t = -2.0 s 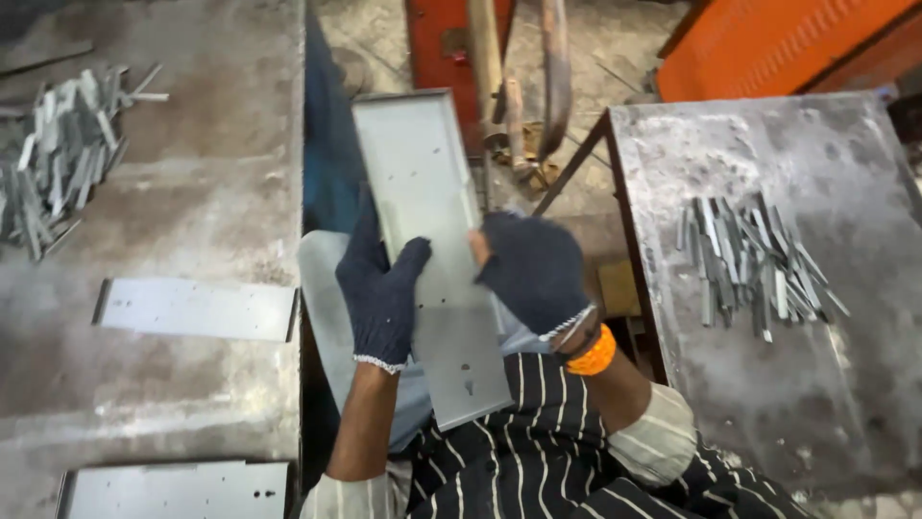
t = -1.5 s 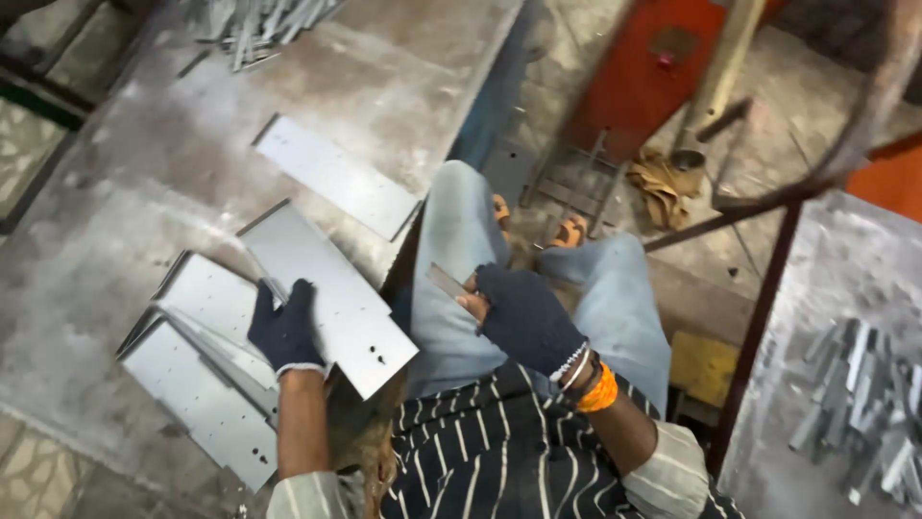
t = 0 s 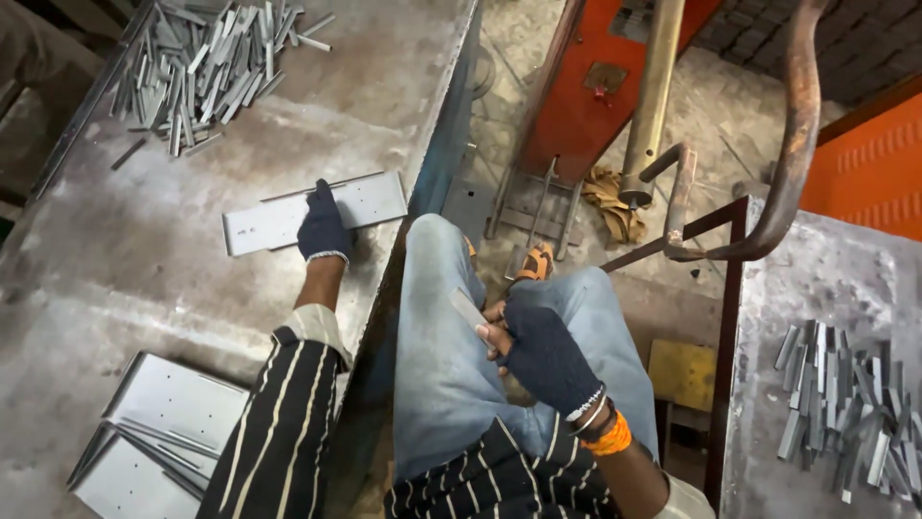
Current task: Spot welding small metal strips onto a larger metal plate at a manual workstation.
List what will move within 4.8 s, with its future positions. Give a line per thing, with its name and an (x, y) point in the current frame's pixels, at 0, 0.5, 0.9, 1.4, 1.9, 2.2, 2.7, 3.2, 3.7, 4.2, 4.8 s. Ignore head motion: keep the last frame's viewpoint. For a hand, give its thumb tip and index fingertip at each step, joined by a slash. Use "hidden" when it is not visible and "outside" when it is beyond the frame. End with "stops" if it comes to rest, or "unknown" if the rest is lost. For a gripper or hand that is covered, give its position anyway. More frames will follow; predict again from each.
flanged metal plate: (314, 213) (355, 217) (390, 217) (592, 297) (713, 349) (744, 356) (749, 355) (769, 365) (721, 349) (700, 328) (672, 327)
flat metal spacer bar: (470, 311) (476, 303) (489, 296) (575, 292) hidden hidden hidden hidden hidden hidden hidden
small metal strip: hidden hidden hidden hidden hidden hidden (802, 359) (736, 336) (627, 297) (572, 279) (567, 274)
left hand: (344, 232)/(323, 187) (377, 235)/(313, 191) (399, 207)/(346, 172) (500, 231)/(502, 219) (591, 278)/(592, 268) (623, 287)/(621, 285) (624, 290)/(623, 283) (634, 303)/(631, 301) (594, 305)/(589, 291) (569, 279)/(564, 262) (562, 277)/(556, 261)
right hand: (482, 327)/(485, 329) (490, 322)/(491, 321) (502, 311)/(499, 299) (591, 307)/(581, 288) (773, 333)/(798, 350) (790, 346)/(810, 353) (792, 371)/(810, 376) (714, 349)/(722, 352) (645, 332)/(657, 321) (763, 351)/(769, 349) (680, 388)/(674, 377)

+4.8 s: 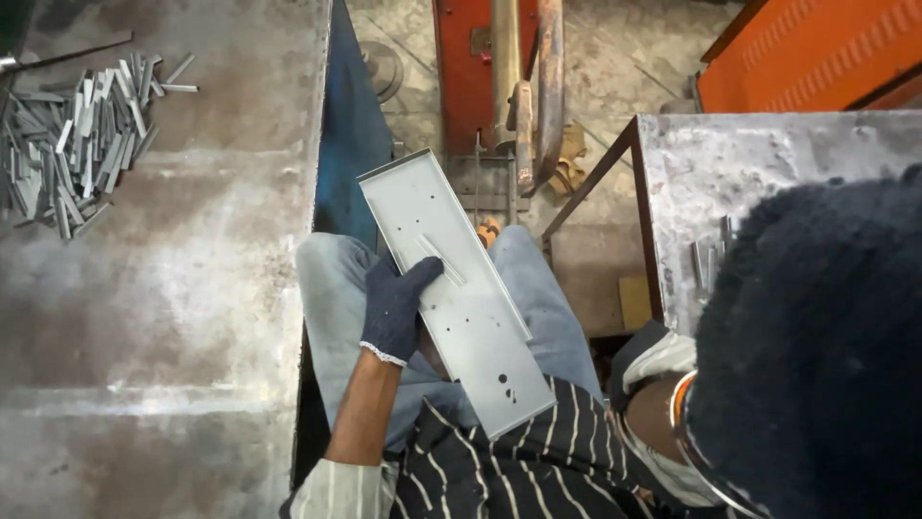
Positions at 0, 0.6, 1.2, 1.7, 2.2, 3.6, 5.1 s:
flanged metal plate: (454, 296) (469, 297) (480, 295) (472, 285) (489, 282) (529, 233) (469, 214)
flat metal spacer bar: hidden hidden (493, 252) (512, 255) (530, 258) (576, 217) hidden
small metal strip: (442, 258) (454, 259) (470, 259) (503, 248) (521, 244) (567, 194) (514, 183)
left hand: (434, 263)/(431, 248) (449, 268)/(442, 246) (466, 264)/(458, 246) (466, 267)/(452, 244) (474, 266)/(463, 248) (515, 218)/(502, 180) (458, 203)/(441, 154)
right hand: (569, 336)/(564, 327) (602, 226)/(570, 212) (497, 265)/(511, 267) (514, 279)/(512, 257) (529, 280)/(531, 244) (561, 227)/(581, 237) (508, 215)/(532, 228)

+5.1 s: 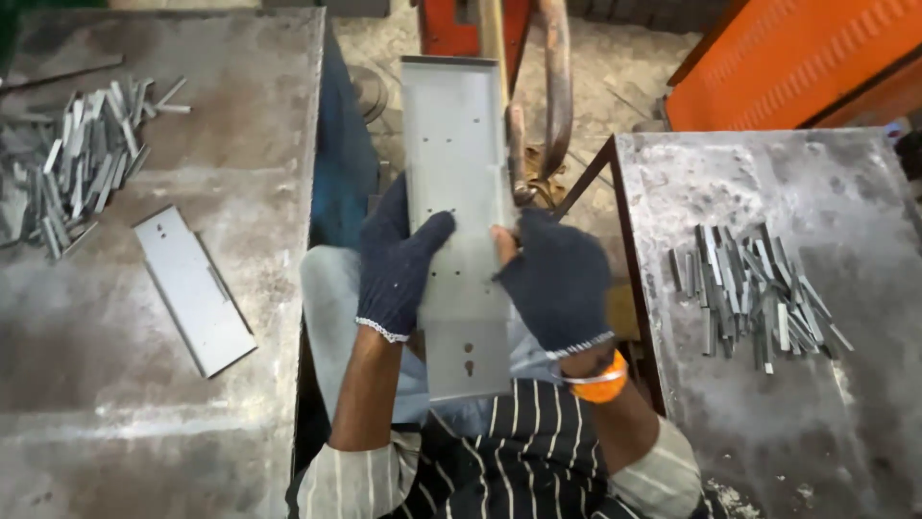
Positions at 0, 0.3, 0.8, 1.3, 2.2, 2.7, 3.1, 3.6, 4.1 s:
flanged metal plate: (458, 228) (299, 339) outside outside outside outside outside outside hidden
flanged metal plate: (194, 291) (194, 291) (194, 291) (162, 310) (223, 315) (221, 318) (157, 308) (414, 330) (601, 306)
flat metal spacer bar: hidden (367, 308) (243, 395) (260, 375) (293, 340) (312, 323) (335, 295) (460, 295) hidden
left hand: (448, 219)/(431, 172) (292, 323)/(262, 300) outside (259, 324)/(230, 317) (255, 311)/(267, 319) (234, 320)/(228, 348) (141, 329)/(144, 321) (400, 291)/(414, 280) (560, 277)/(563, 275)
right hand: (496, 230)/(519, 243) (381, 321)/(398, 316) (255, 401)/(264, 396) (271, 376)/(283, 376) (303, 343)/(314, 344) (319, 328)/(329, 331) (345, 302)/(344, 293) (466, 305)/(459, 297) (691, 291)/(712, 296)

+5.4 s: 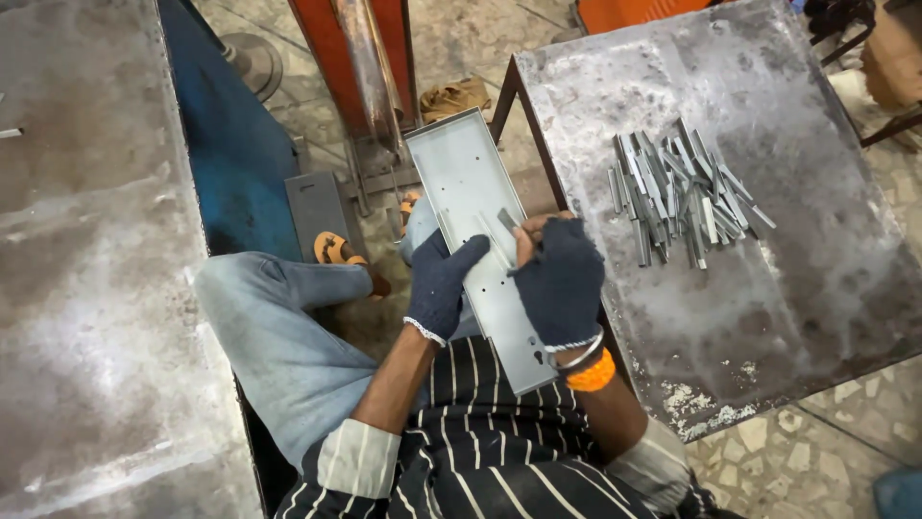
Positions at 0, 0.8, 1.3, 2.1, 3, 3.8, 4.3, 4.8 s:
flanged metal plate: (483, 248) (491, 243) (439, 246) (385, 251) (355, 193) (369, 214) (182, 369) outside
flat metal spacer bar: (509, 223) (540, 225) (500, 219) (433, 203) (423, 196) (431, 220) (210, 330) (151, 479)
small metal strip: (494, 239) (531, 214) (488, 201) (419, 189) (409, 168) (408, 183) hidden hidden
left hand: (482, 242)/(479, 227) (492, 246)/(487, 230) (440, 246)/(426, 215) (374, 238)/(363, 208) (342, 165)/(336, 139) (351, 202)/(341, 172) (166, 374)/(135, 361) outside
right hand: (520, 230)/(527, 230) (541, 236)/(541, 227) (495, 237)/(511, 251) (428, 216)/(449, 227) (425, 221)/(443, 217) (421, 243)/(451, 254) (232, 351)/(262, 333) (164, 479)/(186, 462)

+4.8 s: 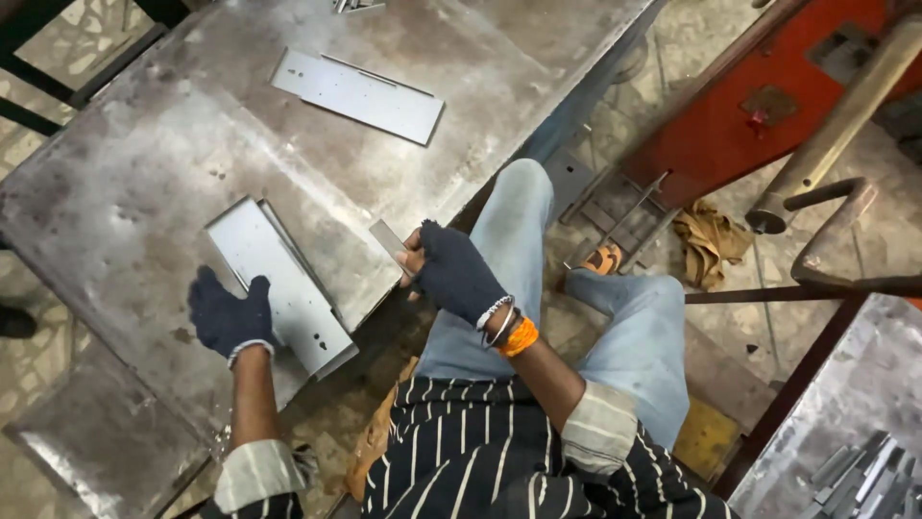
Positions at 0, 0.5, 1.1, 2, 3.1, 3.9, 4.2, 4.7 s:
flanged metal plate: (281, 288) (237, 269) (237, 269) (237, 269) hidden hidden hidden hidden
flanged metal plate: (357, 97) (357, 97) (424, 135) (591, 211) (825, 404) (849, 377) (837, 383) (856, 377)
flat metal spacer bar: (389, 242) (440, 224) (490, 197) (634, 238) hidden (783, 373) (791, 370) (804, 364)
small metal strip: hidden hidden hidden hidden (836, 415) (811, 384) (797, 366) (797, 356)
left hand: (264, 280)/(212, 274) (430, 164)/(406, 123) (450, 163)/(416, 97) (561, 178)/(571, 161) (747, 341)/(743, 338) (761, 347)/(758, 339) (748, 347)/(747, 334) (757, 348)/(756, 340)
right hand: (398, 252)/(408, 255) (448, 233)/(451, 242) (498, 203)/(497, 210) (629, 251)/(613, 253) (831, 422)/(879, 445) (781, 367)/(794, 377) (816, 371)/(836, 368) (793, 377)/(816, 365)

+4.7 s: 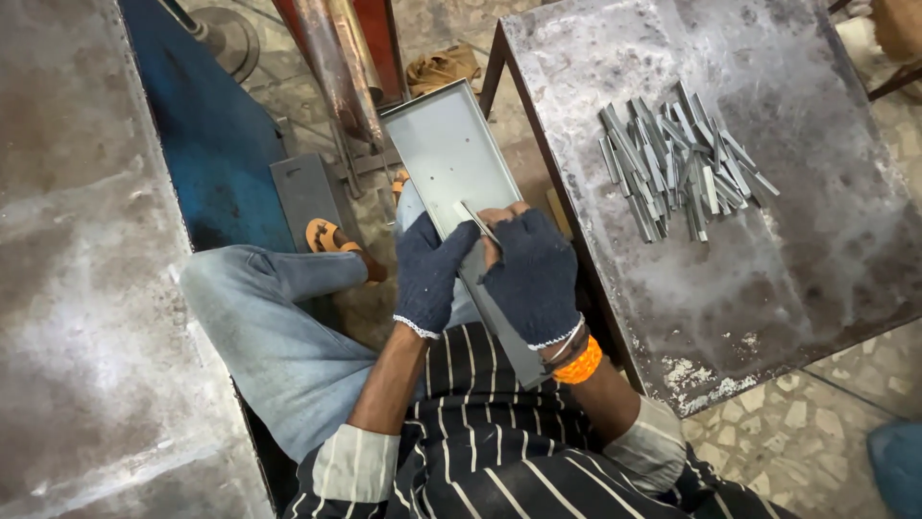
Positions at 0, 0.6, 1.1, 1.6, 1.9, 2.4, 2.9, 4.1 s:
flanged metal plate: (468, 234) (479, 229) (440, 240) (367, 266) (366, 265) (365, 263) (329, 188) (340, 210)
flat metal spacer bar: (480, 223) (533, 214) (499, 200) (413, 209) (413, 210) (409, 206) (392, 178) (407, 213)
small metal strip: (470, 223) (521, 201) (486, 190) (389, 191) (391, 193) (388, 187) (376, 154) (376, 159)
left hand: (468, 229)/(469, 216) (471, 236)/(470, 214) (438, 247)/(358, 184) (342, 248)/(279, 190) (338, 247)/(274, 186) (342, 239)/(302, 179) (313, 191)/(283, 128) (324, 233)/(287, 161)
right hand: (487, 239)/(485, 216) (531, 222)/(531, 204) (497, 222)/(495, 194) (399, 224)/(420, 225) (400, 223)/(420, 226) (397, 217)/(423, 221) (396, 208)/(413, 208) (411, 250)/(422, 254)

